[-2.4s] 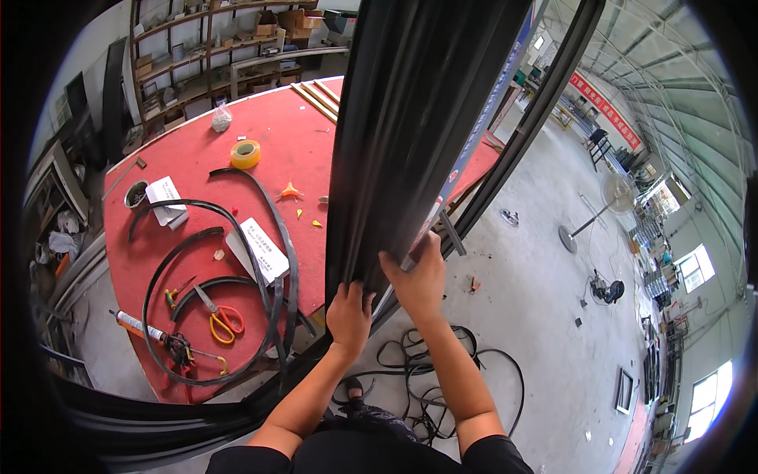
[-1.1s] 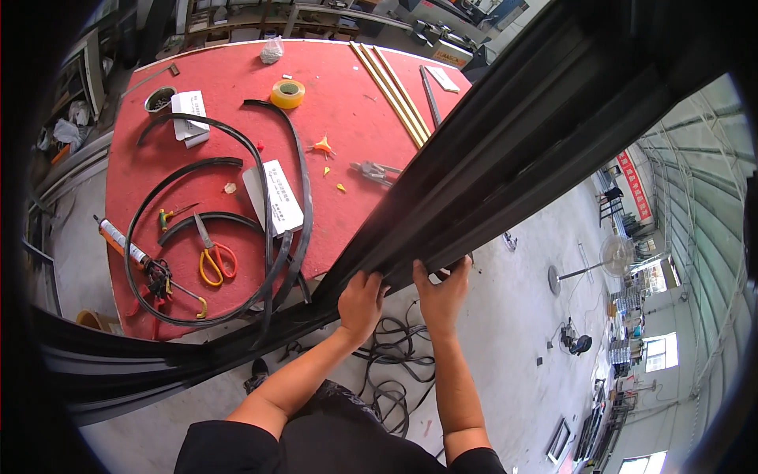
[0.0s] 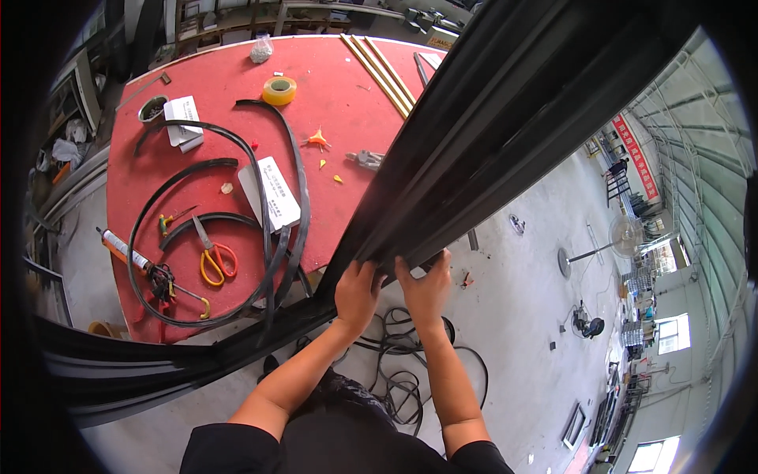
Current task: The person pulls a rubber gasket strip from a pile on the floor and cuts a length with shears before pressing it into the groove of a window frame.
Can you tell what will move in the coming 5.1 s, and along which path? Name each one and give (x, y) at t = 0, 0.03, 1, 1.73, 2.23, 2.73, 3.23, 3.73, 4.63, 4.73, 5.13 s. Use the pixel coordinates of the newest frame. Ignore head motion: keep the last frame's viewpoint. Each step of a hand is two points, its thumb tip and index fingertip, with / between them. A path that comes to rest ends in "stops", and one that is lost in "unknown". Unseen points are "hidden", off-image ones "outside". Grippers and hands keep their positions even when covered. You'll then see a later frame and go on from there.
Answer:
thin black rubber gasket strip: (388, 263) (390, 262) (383, 273) (383, 272) (385, 273) (424, 241) (380, 271) (371, 283) stops
left hand: (383, 275)/(375, 267) (383, 275)/(376, 267) (379, 279)/(371, 273) (380, 269)/(346, 223) (382, 269)/(345, 220) (430, 225)/(384, 151) (350, 290)/(340, 273) (368, 294)/(362, 286) (368, 290)/(359, 281) (367, 290)/(358, 281) (365, 293)/(356, 287)
right hand: (399, 258)/(431, 246) (399, 258)/(431, 246) (389, 268)/(417, 259) (383, 273)/(409, 261) (383, 274)/(407, 264) (420, 238)/(453, 224) (387, 267)/(413, 257) (382, 278)/(404, 266) (378, 276)/(401, 261) stops

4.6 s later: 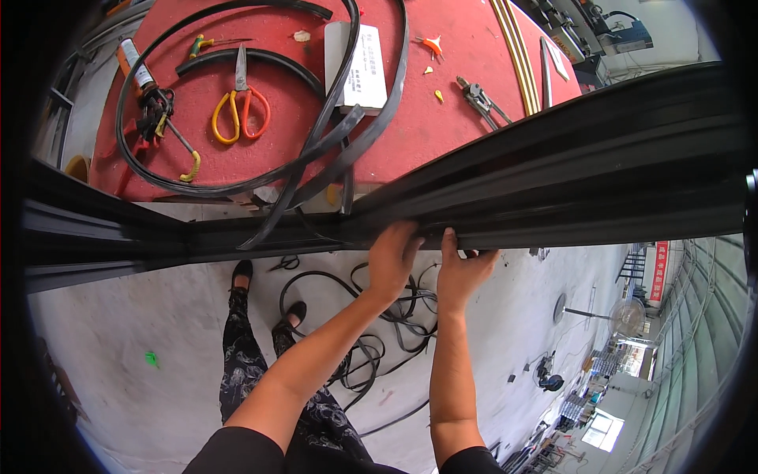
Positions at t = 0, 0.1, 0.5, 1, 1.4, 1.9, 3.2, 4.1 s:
thin black rubber gasket strip: (429, 232) (427, 232) (420, 232) (412, 233) (407, 235) (412, 235) (390, 241) (384, 240)
left hand: (417, 240)/(412, 223) (415, 240)/(410, 223) (409, 242)/(400, 229) (404, 241)/(398, 226) (403, 241)/(398, 228) (393, 247)/(389, 226) (384, 246)/(377, 239) (382, 241)/(381, 235)
right hand: (449, 229)/(484, 225) (447, 229)/(482, 225) (439, 229)/(474, 225) (428, 232)/(459, 230) (418, 233)/(451, 229) (443, 229)/(474, 225) (405, 238)/(417, 238) (394, 238)/(408, 237)

